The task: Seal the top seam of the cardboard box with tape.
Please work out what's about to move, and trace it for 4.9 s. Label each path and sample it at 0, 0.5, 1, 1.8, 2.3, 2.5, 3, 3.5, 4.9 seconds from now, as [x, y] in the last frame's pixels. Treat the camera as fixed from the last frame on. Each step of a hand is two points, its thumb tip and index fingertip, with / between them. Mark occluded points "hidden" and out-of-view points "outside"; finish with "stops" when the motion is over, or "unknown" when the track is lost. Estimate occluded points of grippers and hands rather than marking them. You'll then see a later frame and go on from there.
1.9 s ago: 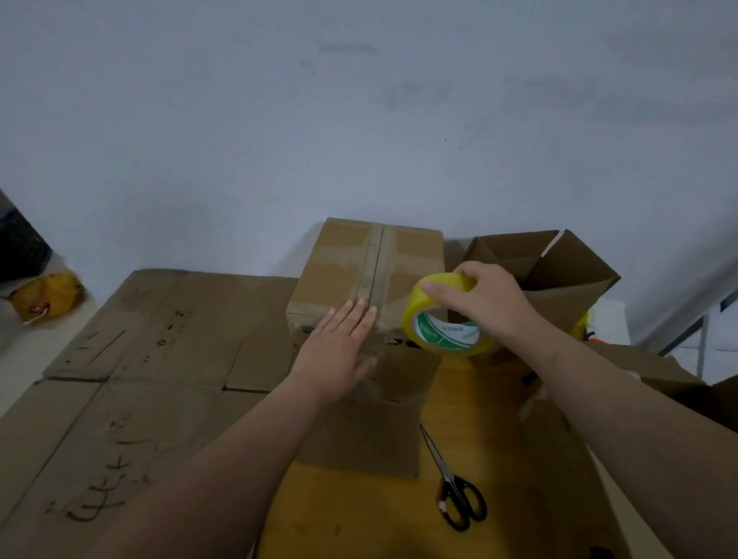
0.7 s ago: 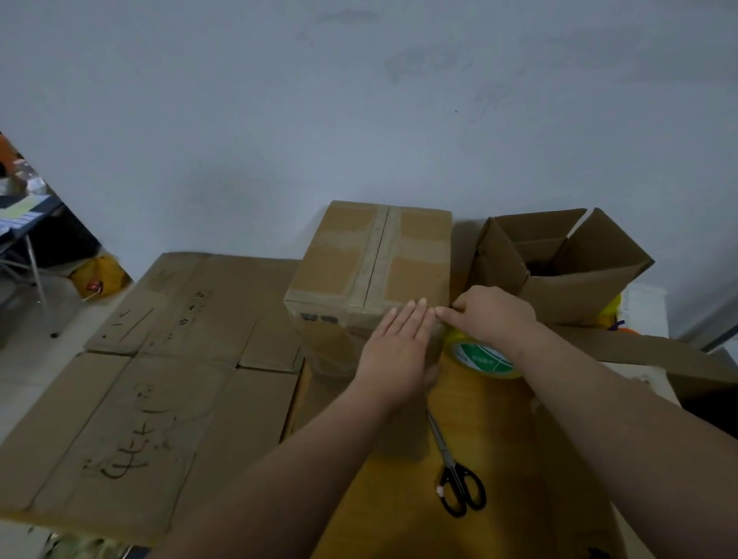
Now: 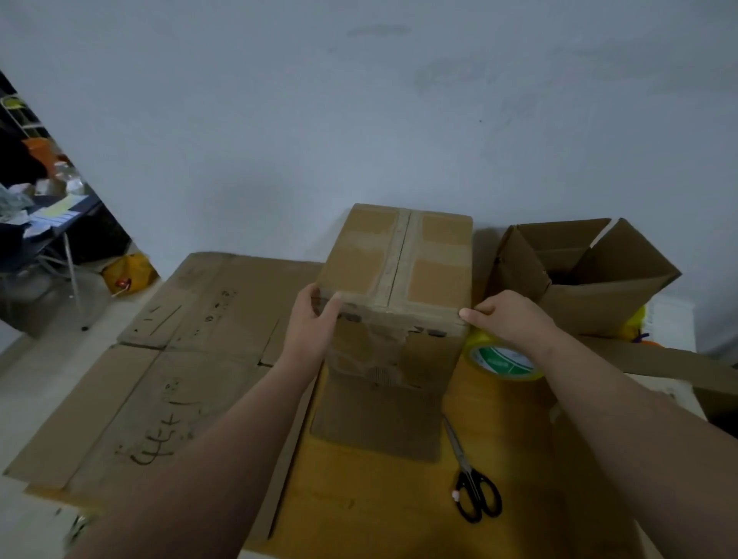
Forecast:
taped brown cardboard box: [394, 305] [364, 305] [336, 304] [378, 318] [396, 319] [399, 317] [397, 315] [401, 317] [396, 325]
yellowish packing tape roll: [505, 354] [447, 399] [353, 405] [290, 381] [281, 375] [291, 394] [298, 405] [298, 392] [312, 411]
black-handled scissors: [468, 473] [468, 473] [468, 473] [468, 473] [468, 473] [468, 473] hidden hidden [410, 494]
left hand: [341, 292]/[320, 280] [316, 253]/[316, 243] [314, 331]/[305, 339] [281, 319]/[287, 343] [278, 353]/[272, 333] [290, 374]/[282, 365] [295, 369]/[291, 380] [296, 376]/[294, 365] [303, 392]/[289, 367]
right hand: [460, 309]/[475, 324] [409, 334]/[441, 370] [363, 338]/[348, 365] [292, 336]/[311, 344] [305, 321]/[306, 292] [304, 322]/[306, 292] [302, 328]/[313, 291] [304, 344]/[316, 290] [424, 513]/[424, 474]

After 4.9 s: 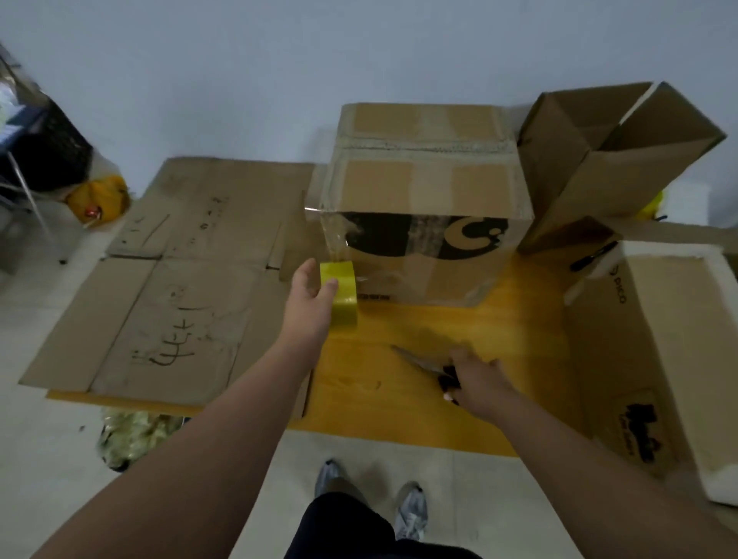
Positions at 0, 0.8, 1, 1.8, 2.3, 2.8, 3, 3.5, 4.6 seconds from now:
yellowish packing tape roll: [338, 296] [321, 303] [317, 301] [304, 313] [356, 350] [411, 374] [411, 361] [395, 350] [389, 347]
black-handled scissors: [438, 369] [329, 252] [319, 247] [329, 255] [445, 352] [527, 396] [527, 396] [527, 396] [490, 367]
left hand: [328, 276]/[308, 255] [320, 256]/[317, 256] [320, 257]/[316, 256] [304, 266]/[306, 268] [359, 313]/[359, 318] [412, 344]/[419, 336] [414, 335]/[420, 313] [399, 318]/[397, 314] [406, 368]/[417, 340]
right hand: [449, 386]/[446, 355] [369, 283]/[363, 269] [362, 279]/[358, 266] [360, 290]/[362, 275] [455, 367]/[470, 351] [412, 341]/[410, 323] [416, 315]/[423, 320] [418, 303]/[418, 261] [465, 347]/[472, 330]

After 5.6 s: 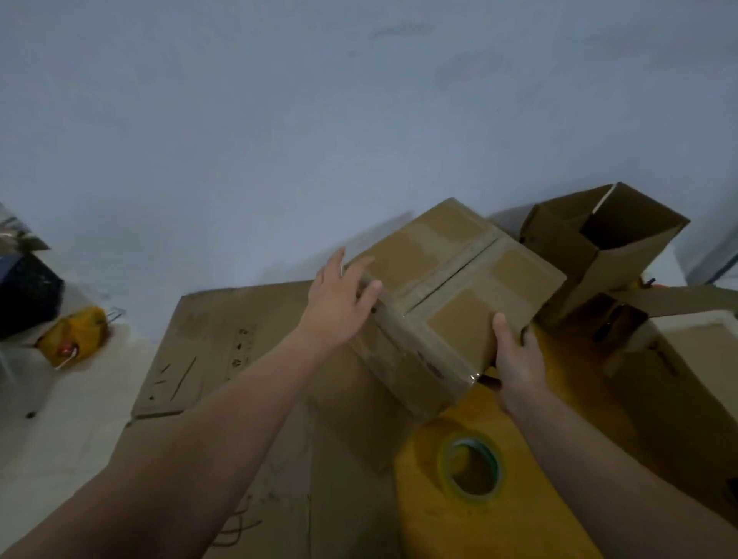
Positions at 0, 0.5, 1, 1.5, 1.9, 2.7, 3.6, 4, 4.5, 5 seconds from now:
taped brown cardboard box: [444, 311] [409, 301] [377, 284] [379, 315] stops
left hand: [378, 282]/[370, 259] [346, 261]/[354, 253] [346, 307]/[318, 269] [338, 346]/[322, 310] [431, 325]/[428, 282] [422, 330]/[426, 285] [346, 307]/[351, 287] [349, 330]/[346, 294] [393, 305]/[388, 269] [420, 323]/[409, 274]
right hand: [498, 315]/[516, 315] [473, 301]/[496, 288] [443, 257]/[437, 234] [434, 292]/[436, 271] [478, 316]/[465, 305] [451, 321]/[440, 279] [368, 300]/[361, 272] [345, 330]/[354, 288] [420, 282]/[413, 262] [429, 323]/[423, 277]

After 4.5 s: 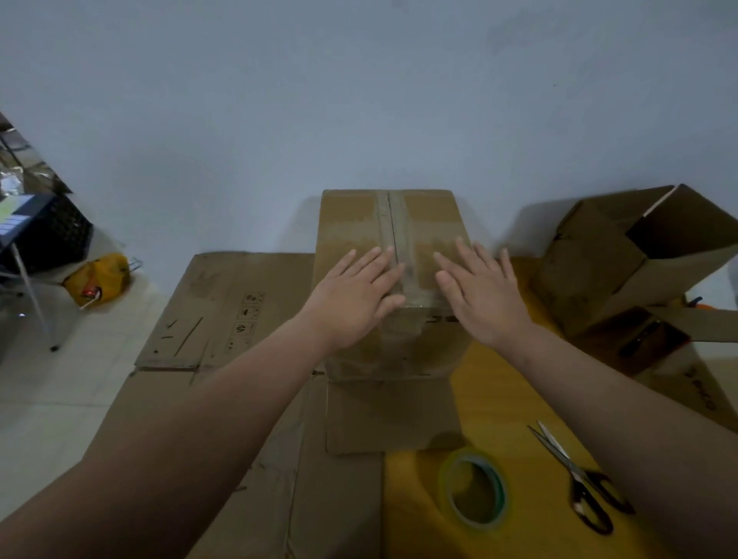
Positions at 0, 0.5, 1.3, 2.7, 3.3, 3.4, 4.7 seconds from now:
taped brown cardboard box: [394, 294] [387, 295] [385, 294] [331, 297] [366, 297] [370, 299] [401, 313]
left hand: [407, 291]/[406, 252] [434, 313]/[428, 260] [467, 309]/[462, 264] [370, 346]/[368, 313] [306, 359]/[312, 307] [307, 367]/[330, 325] [443, 430]/[446, 383]
right hand: [439, 269]/[434, 247] [443, 315]/[443, 265] [472, 268]/[476, 257] [383, 282]/[400, 290] [412, 277]/[465, 286] [381, 279]/[455, 297] [487, 478]/[498, 447]

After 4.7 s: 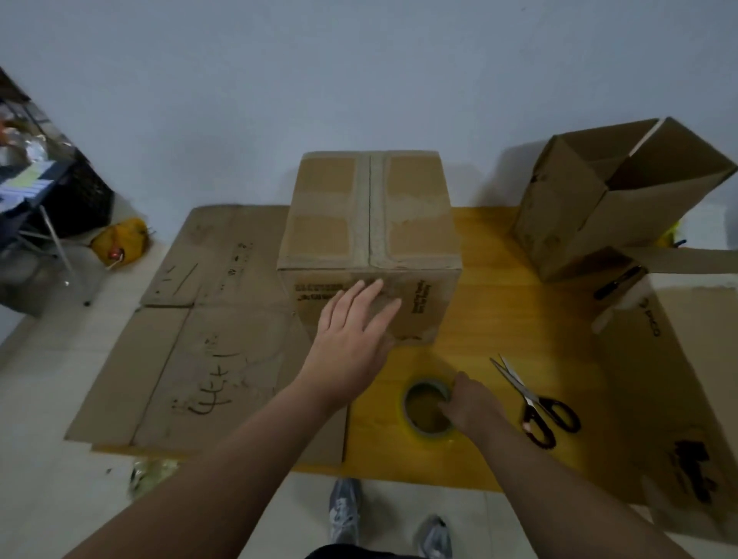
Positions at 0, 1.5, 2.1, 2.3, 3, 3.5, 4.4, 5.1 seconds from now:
yellowish packing tape roll: [429, 408] [350, 254] [330, 253] [356, 258] [326, 242] [321, 236] [308, 255] [301, 258]
left hand: [386, 345]/[390, 303] [331, 213]/[322, 227] [259, 228]/[257, 239] [256, 238]/[255, 248] [244, 256]/[248, 266] [242, 259]/[244, 268] [234, 255]/[231, 265] [267, 277]/[268, 288]
right hand: [442, 398]/[457, 375] [330, 274]/[353, 233] [334, 207]/[377, 245] [357, 206]/[364, 200] [323, 193]/[337, 197] [316, 198]/[342, 175] [289, 221]/[309, 198] [283, 235]/[305, 219]

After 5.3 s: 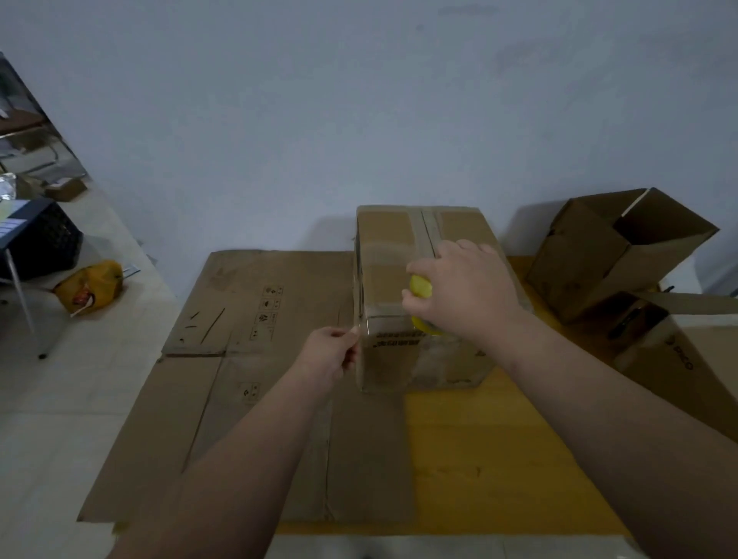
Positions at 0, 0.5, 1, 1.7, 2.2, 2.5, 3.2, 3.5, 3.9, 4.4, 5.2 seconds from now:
yellowish packing tape roll: [430, 304] [439, 303] [441, 301] [442, 297] [461, 292] [467, 291] [529, 301] [537, 304] [554, 289] [594, 312] [583, 330]
left hand: [357, 329]/[357, 338] [326, 317]/[322, 309] [372, 324]/[369, 306] [392, 320]/[391, 303] [397, 341]/[389, 281] [392, 342]/[385, 284] [442, 340]/[425, 279] [464, 343]/[452, 284] [473, 347]/[454, 281] [477, 349]/[462, 279] [531, 346]/[518, 287]
right hand: [399, 281]/[402, 264] [398, 275]/[402, 258] [402, 274]/[406, 256] [404, 263]/[410, 251] [426, 274]/[441, 247] [450, 243]/[467, 270] [486, 271]/[498, 260] [483, 265]/[500, 259] [547, 256]/[549, 271] [551, 278]/[572, 283] [520, 301]/[569, 309]

